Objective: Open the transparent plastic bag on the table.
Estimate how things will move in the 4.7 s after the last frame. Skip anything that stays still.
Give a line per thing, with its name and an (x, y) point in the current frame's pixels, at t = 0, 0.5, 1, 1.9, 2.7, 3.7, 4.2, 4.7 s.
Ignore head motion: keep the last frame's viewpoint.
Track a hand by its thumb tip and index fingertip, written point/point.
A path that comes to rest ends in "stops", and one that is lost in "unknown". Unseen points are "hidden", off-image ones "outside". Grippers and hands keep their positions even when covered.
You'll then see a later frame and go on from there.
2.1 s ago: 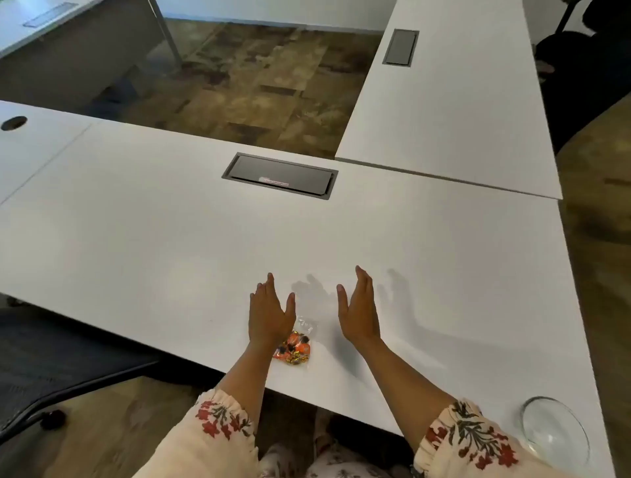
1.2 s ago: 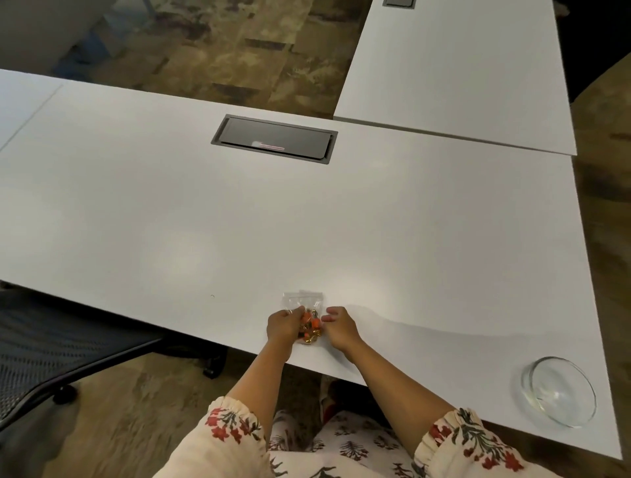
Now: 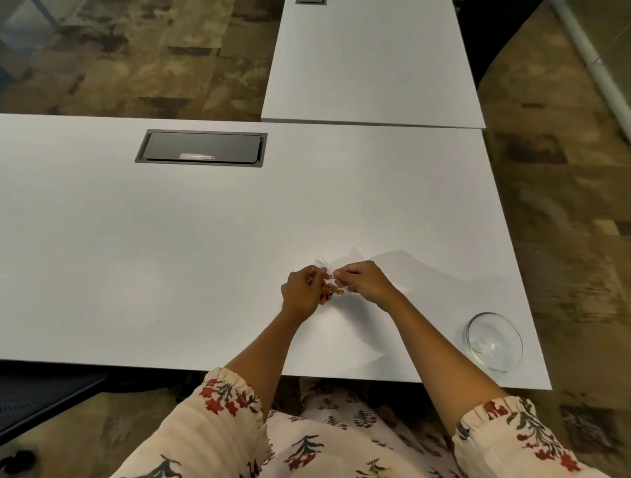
transparent plastic bag: (328, 282) (335, 276) (342, 271) (348, 256) (349, 258) (355, 259) (357, 263) (368, 266)
bunch of orange wrapped candies: (328, 292) (339, 285) (345, 283) hidden (353, 271) (355, 268) (355, 264) (358, 277)
left hand: (322, 268)/(325, 282) (335, 261)/(336, 272) (335, 267)/(340, 271) (349, 261)/(350, 265) (346, 261)/(353, 261) (347, 258)/(351, 267) (340, 258)/(340, 261) (356, 258)/(355, 257)
right hand: (337, 273)/(334, 279) (337, 265)/(336, 268) (344, 266)/(342, 266) (352, 258)/(352, 261) (357, 254)/(354, 259) (361, 255)/(364, 255) (376, 263)/(378, 253) (391, 255)/(374, 266)

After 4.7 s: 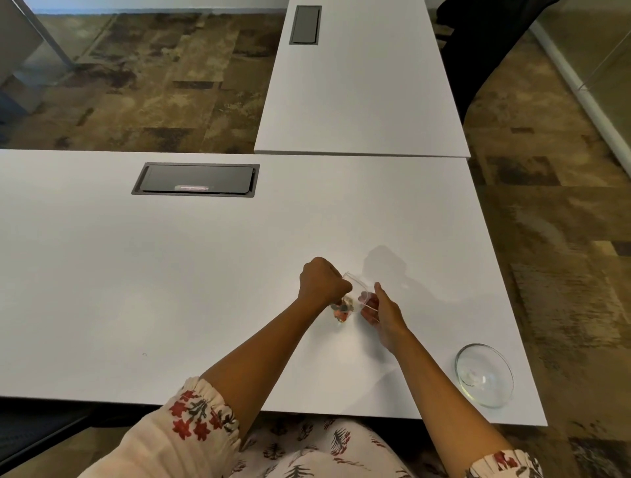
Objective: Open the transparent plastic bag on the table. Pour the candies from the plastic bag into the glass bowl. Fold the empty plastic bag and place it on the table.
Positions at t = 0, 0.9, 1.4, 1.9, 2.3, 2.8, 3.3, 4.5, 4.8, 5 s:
transparent plastic bag: (351, 299) (430, 313) (492, 357) (505, 371) (495, 371) (493, 364) (507, 371) (394, 294) (363, 292) (341, 291)
bunch of orange wrapped candies: (342, 309) (428, 315) (505, 362) (508, 374) (482, 377) (476, 376) stops
left hand: (339, 291)/(339, 290) (418, 296)/(418, 292) (439, 355)/(443, 342) (439, 388)/(458, 360) (442, 404)/(462, 373) (442, 406)/(460, 375) (444, 405)/(461, 371) (373, 299)/(369, 292) (350, 302)/(345, 294) (329, 300)/(330, 292)
right hand: (376, 286)/(360, 297) (433, 303)/(416, 304) (500, 341)/(492, 343) (513, 353)/(509, 363) (510, 355)/(517, 363) (496, 360)/(514, 360) (532, 350)/(532, 356) (394, 320)/(401, 313) (364, 321)/(373, 312) (354, 318)/(367, 311)

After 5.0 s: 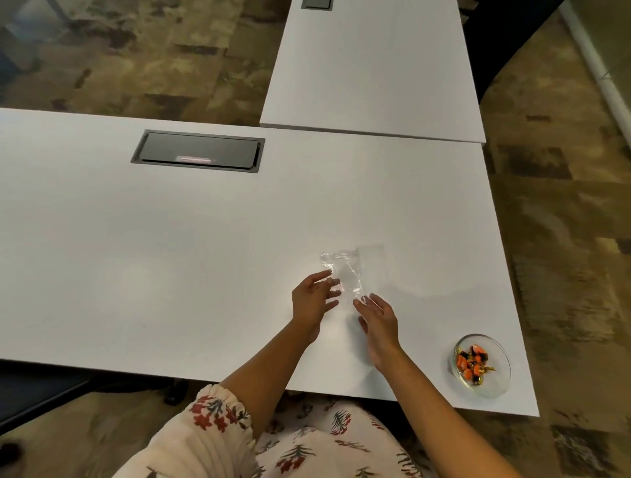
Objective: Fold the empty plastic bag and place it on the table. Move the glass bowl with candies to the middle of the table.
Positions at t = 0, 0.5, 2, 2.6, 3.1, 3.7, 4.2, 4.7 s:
transparent plastic bag: (342, 274) (277, 295) (240, 303) stops
clear glass bowl: (481, 365) (481, 365) (481, 365) (481, 365) (480, 365) (471, 338) (417, 270) (370, 224)
bunch of orange wrapped candies: (473, 365) (473, 365) (473, 365) (473, 365) (472, 363) (463, 337) (410, 271) (366, 229)
left hand: (331, 282)/(332, 275) (259, 294)/(265, 289) (362, 277)/(362, 267) (455, 316)/(452, 315) (451, 314)/(476, 337) (440, 292)/(464, 312) (384, 234)/(409, 248) (331, 195)/(356, 207)
right hand: (355, 301)/(368, 295) (351, 302)/(359, 295) (442, 318)/(436, 311) (535, 377)/(518, 363) (516, 374)/(493, 358) (500, 342)/(482, 326) (444, 272)/(428, 258) (394, 220)/(379, 212)

